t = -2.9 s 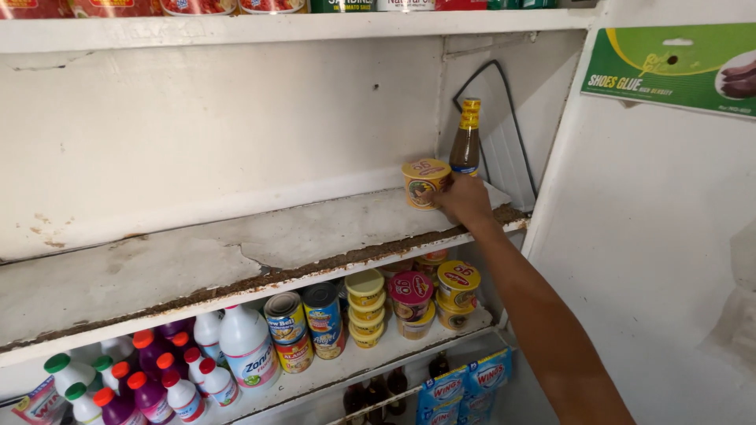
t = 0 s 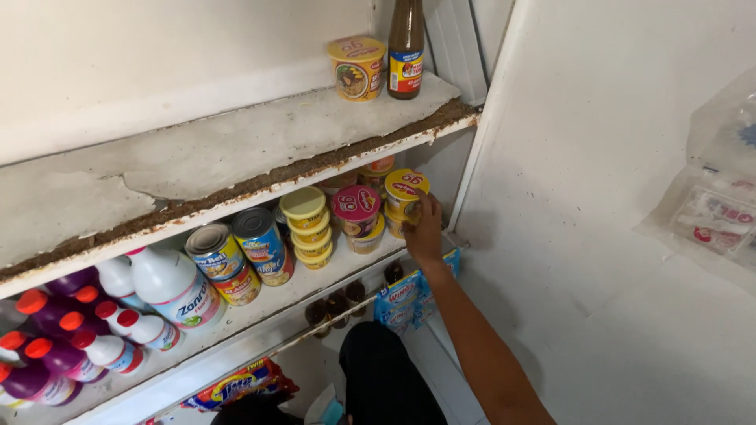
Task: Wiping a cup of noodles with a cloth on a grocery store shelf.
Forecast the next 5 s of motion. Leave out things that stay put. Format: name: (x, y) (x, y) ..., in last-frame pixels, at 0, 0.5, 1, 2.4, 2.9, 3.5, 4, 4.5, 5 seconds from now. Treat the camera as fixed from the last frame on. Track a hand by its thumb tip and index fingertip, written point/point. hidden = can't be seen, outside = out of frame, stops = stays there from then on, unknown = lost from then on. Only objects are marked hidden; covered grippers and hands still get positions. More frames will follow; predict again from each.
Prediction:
yellow Lucky Me noodle cup: (405, 195) (404, 202) (402, 326) outside outside outside outside outside outside
right hand: (403, 223)/(416, 187) (392, 220)/(417, 211) (394, 365)/(434, 337) outside/(327, 384) outside/(310, 407) outside/(319, 423) outside/(304, 422) outside outside

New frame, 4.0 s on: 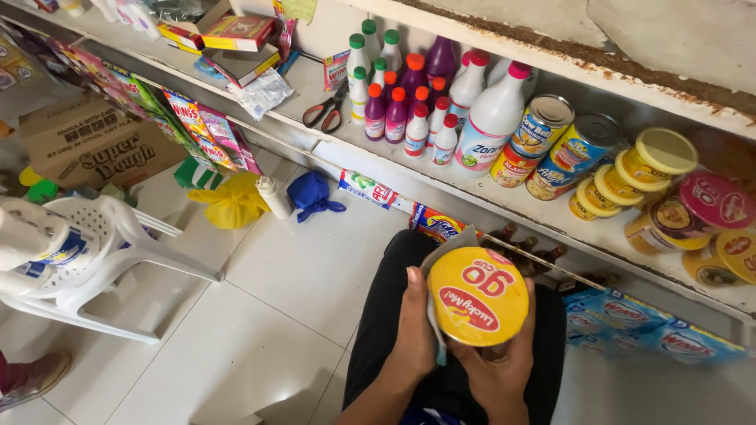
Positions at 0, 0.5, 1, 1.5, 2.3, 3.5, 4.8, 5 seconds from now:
yellow Lucky Me noodle cup: (477, 299) (462, 298) (491, 306) (486, 301) (479, 306) (476, 309) stops
blue and grey cloth: (435, 301) (420, 324) (433, 324) (440, 333) (431, 340) stops
left hand: (405, 273)/(455, 264) (390, 289)/(427, 245) (403, 319)/(438, 255) (426, 311)/(447, 257) (413, 313)/(445, 265) (407, 310)/(440, 264) (411, 317)/(436, 255) (410, 316)/(444, 260)
right hand: (452, 341)/(521, 284) (462, 346)/(484, 291) (508, 349)/(507, 292) (485, 344)/(500, 301) (462, 349)/(494, 306) (456, 354)/(497, 300) (456, 354)/(494, 299) (470, 359)/(498, 305)

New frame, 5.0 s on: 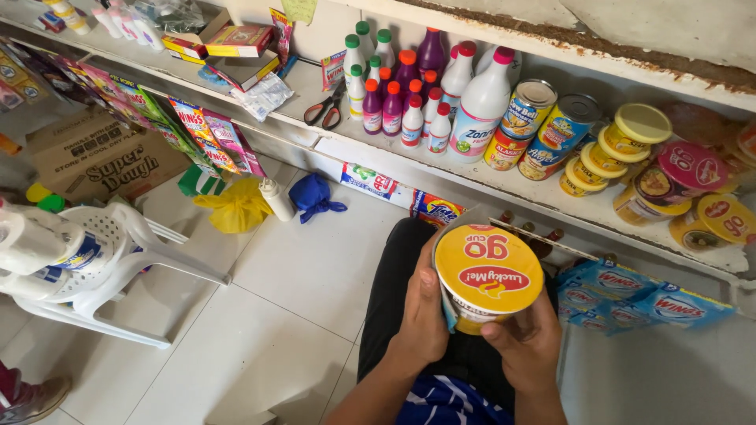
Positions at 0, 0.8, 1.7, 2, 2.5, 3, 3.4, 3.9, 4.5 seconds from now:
yellow Lucky Me noodle cup: (487, 275) (486, 274) (485, 274) (485, 273) (482, 272) (469, 273) (471, 281) (482, 287) (479, 286)
blue and grey cloth: (446, 297) (448, 296) (449, 297) (447, 298) (444, 296) (426, 275) (422, 270) (431, 276) (430, 280)
left hand: (428, 272)/(454, 227) (430, 268)/(454, 227) (429, 270)/(451, 225) (428, 269)/(451, 225) (424, 268)/(447, 223) (410, 266)/(435, 220) (398, 261)/(440, 235) (406, 265)/(452, 245) (409, 263)/(451, 244)
right hand: (483, 325)/(506, 275) (482, 322)/(504, 274) (480, 321)/(502, 275) (480, 320)/(502, 275) (476, 321)/(498, 274) (457, 321)/(486, 266) (462, 335)/(493, 264) (492, 342)/(503, 279) (488, 337)/(498, 278)

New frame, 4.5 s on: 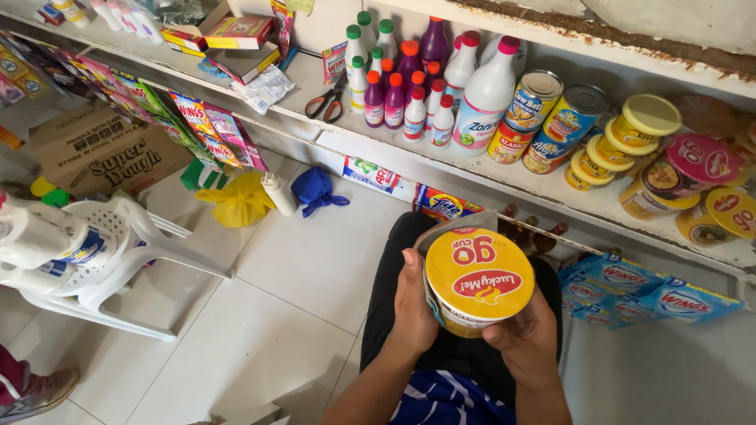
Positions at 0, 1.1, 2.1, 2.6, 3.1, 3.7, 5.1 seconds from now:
yellow Lucky Me noodle cup: (478, 280) (476, 279) (482, 269) stops
blue and grey cloth: (428, 274) (426, 274) (437, 280) (444, 290) (441, 290) (444, 294) (438, 292)
left hand: (406, 257)/(449, 237) (407, 248)/(449, 227) (416, 249)/(454, 223) (423, 252)/(459, 226) (422, 253)/(460, 227) (424, 256)/(455, 219) (413, 251)/(459, 217)
right hand: (487, 331)/(498, 271) (486, 326)/(494, 270) (476, 315)/(501, 260) (464, 324)/(504, 259) (471, 324)/(499, 264) stops

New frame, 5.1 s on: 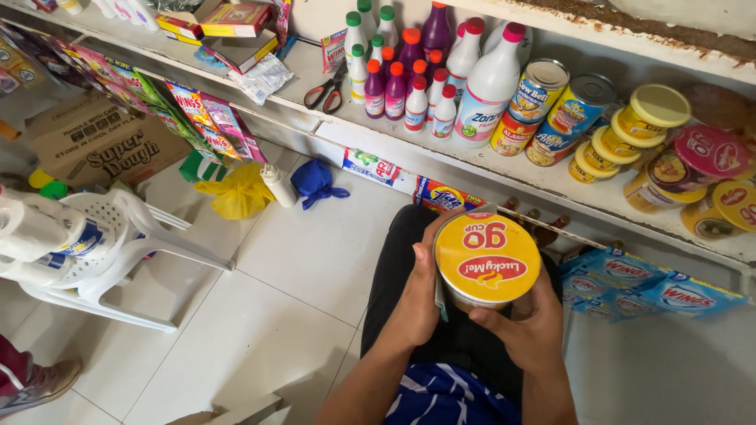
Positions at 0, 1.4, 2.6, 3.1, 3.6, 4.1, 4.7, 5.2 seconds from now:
yellow Lucky Me noodle cup: (487, 261) (488, 266) (499, 255) (497, 254) (474, 265) (478, 265) (468, 260) (472, 276)
blue and grey cloth: (439, 287) (440, 282) (456, 278) (453, 272) (431, 261) (435, 266) (425, 271) (423, 263)
left hand: (414, 246)/(461, 210) (418, 238)/(465, 211) (449, 259)/(448, 206) (447, 250)/(451, 205) (415, 241)/(433, 200) (418, 240)/(440, 200) (406, 243)/(432, 199) (395, 247)/(445, 206)
right hand: (472, 315)/(505, 255) (485, 320)/(504, 266) (480, 304)/(510, 258) (477, 302)/(509, 257) (460, 315)/(492, 256) (466, 317)/(492, 257) (454, 314)/(484, 253) (468, 332)/(486, 266)

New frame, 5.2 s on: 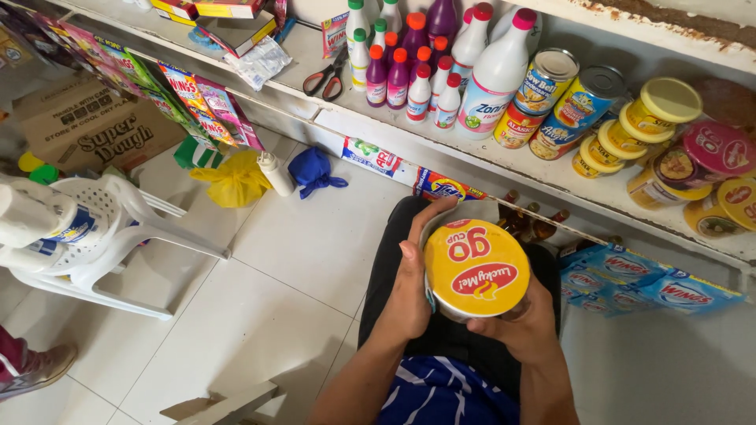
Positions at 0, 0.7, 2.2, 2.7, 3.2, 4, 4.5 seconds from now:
yellow Lucky Me noodle cup: (476, 270) (478, 274) (499, 258) (488, 270) (484, 280) (509, 286) (491, 265)
blue and grey cloth: (428, 257) (429, 252) (448, 244) (445, 246) (440, 242) (437, 253) (451, 291)
left hand: (401, 240)/(451, 198) (400, 240)/(459, 210) (408, 234)/(468, 203) (420, 243)/(461, 204) (415, 237)/(460, 213) (367, 234)/(447, 211) (417, 262)/(459, 204)
right hand: (470, 326)/(489, 259) (481, 328)/(495, 258) (478, 308)/(522, 243) (480, 324)/(507, 253) (480, 335)/(501, 257) (498, 337)/(520, 260) (472, 320)/(519, 253)

